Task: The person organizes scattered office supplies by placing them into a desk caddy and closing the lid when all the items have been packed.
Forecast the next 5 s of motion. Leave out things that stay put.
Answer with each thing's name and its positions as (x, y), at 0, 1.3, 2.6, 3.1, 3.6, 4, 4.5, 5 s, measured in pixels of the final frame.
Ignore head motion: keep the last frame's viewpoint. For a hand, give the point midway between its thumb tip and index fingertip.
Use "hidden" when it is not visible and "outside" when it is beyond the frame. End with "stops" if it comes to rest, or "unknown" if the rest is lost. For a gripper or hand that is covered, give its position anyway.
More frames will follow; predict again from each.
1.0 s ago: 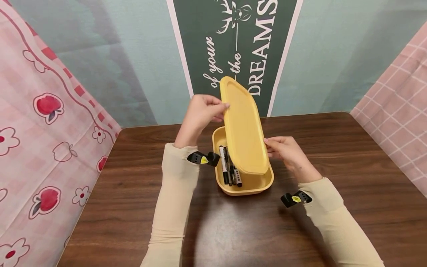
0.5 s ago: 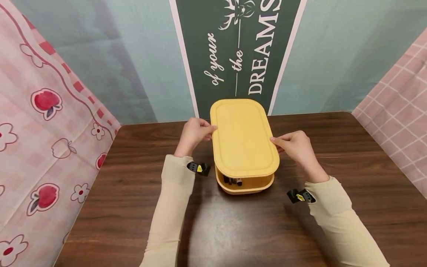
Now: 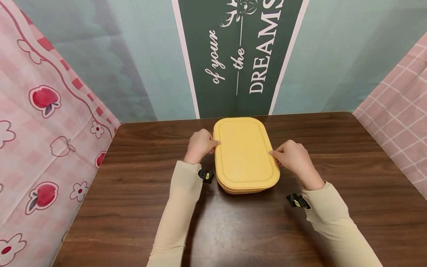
left hand: (222, 147) (220, 151) (236, 134) (236, 136) (237, 144) (240, 161) (240, 162) unknown
right hand: (278, 159) (273, 163) (248, 131) (247, 132) (251, 142) (253, 158) (252, 159) unknown

